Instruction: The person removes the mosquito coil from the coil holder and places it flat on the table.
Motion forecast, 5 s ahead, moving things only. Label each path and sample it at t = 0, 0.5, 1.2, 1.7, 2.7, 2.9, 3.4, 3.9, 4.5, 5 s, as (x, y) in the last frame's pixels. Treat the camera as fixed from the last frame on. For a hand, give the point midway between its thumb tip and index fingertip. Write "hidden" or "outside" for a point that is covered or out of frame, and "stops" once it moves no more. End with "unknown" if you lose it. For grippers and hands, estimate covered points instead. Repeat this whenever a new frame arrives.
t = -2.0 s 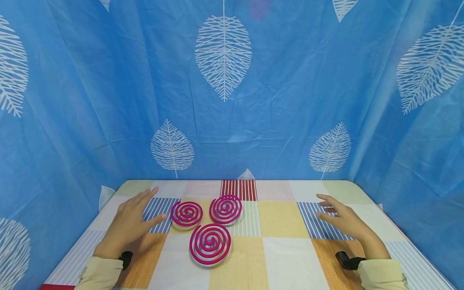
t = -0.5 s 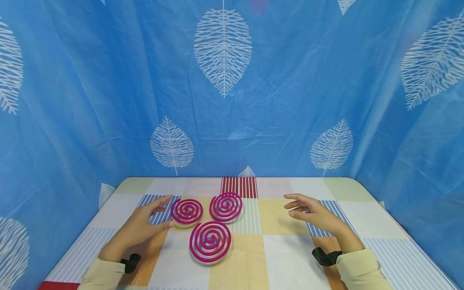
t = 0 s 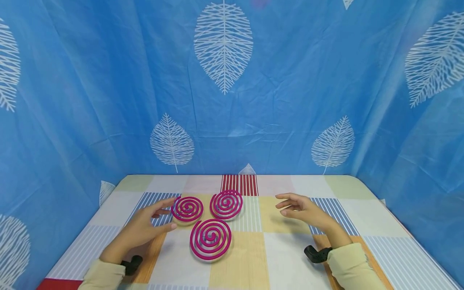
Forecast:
left hand: (177, 212) (180, 216) (183, 219) (186, 224) (190, 228) (190, 229) (191, 234) (192, 236) (195, 238) (196, 239)
right hand: (281, 206) (274, 209) (262, 213) (255, 215) (242, 224) (241, 225) (237, 228) (234, 230) (231, 232) (229, 233)

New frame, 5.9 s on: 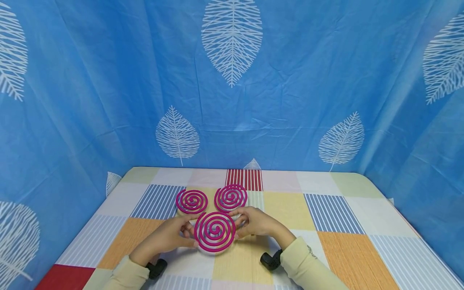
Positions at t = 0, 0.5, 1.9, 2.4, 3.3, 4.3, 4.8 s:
pink spiral mosquito coil: (215, 231) (215, 231) (220, 222) (225, 220) (233, 218) (246, 214) (253, 212)
left hand: (200, 232) (200, 230) (206, 220) (210, 217) (217, 214) (229, 211) (235, 210)
right hand: (232, 228) (233, 227) (239, 217) (244, 216) (252, 213) (264, 211) (270, 209)

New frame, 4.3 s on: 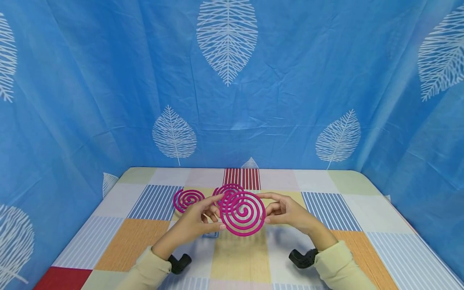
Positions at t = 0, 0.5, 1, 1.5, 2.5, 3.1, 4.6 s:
pink spiral mosquito coil: (243, 213) (250, 211) (256, 209) (261, 207) (272, 201) (278, 201) (284, 198)
left hand: (226, 210) (232, 209) (240, 207) (245, 205) (256, 200) (263, 199) (270, 198)
right hand: (261, 210) (267, 208) (274, 206) (279, 204) (290, 198) (297, 199) (302, 198)

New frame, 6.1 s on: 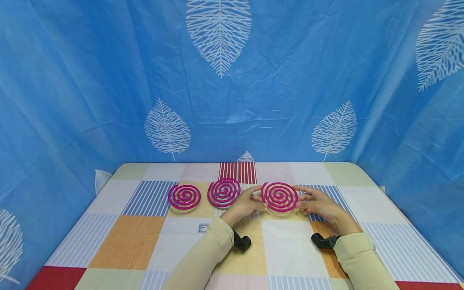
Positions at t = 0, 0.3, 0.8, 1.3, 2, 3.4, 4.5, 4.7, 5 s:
right hand: (297, 196) (297, 197) (299, 198) (300, 198) (300, 200) (298, 197) (291, 190) stops

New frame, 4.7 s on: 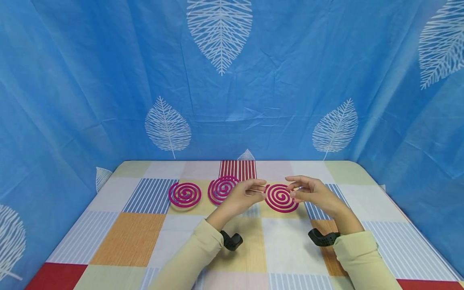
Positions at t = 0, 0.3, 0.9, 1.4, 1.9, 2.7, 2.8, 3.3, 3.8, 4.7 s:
left hand: (268, 191) (264, 190) (254, 187) (241, 183) (231, 182) (217, 184) (216, 184) (203, 185) (189, 183) (177, 183)
right hand: (291, 187) (288, 187) (285, 186) (280, 186) (276, 185) (266, 186) (265, 186) (259, 186) (251, 187) (238, 187)

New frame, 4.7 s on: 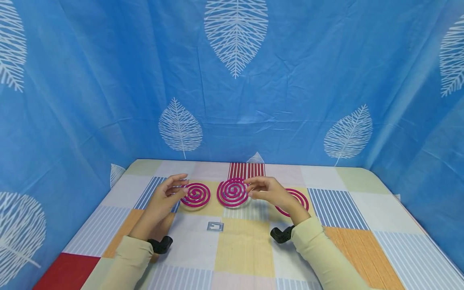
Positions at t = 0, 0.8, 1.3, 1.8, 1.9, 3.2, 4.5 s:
left hand: (188, 183) (183, 188) (180, 189) (180, 191) (180, 191) (182, 194) (181, 197)
right hand: (248, 189) (240, 189) (237, 189) (230, 188) (229, 188) (217, 189) (210, 190)

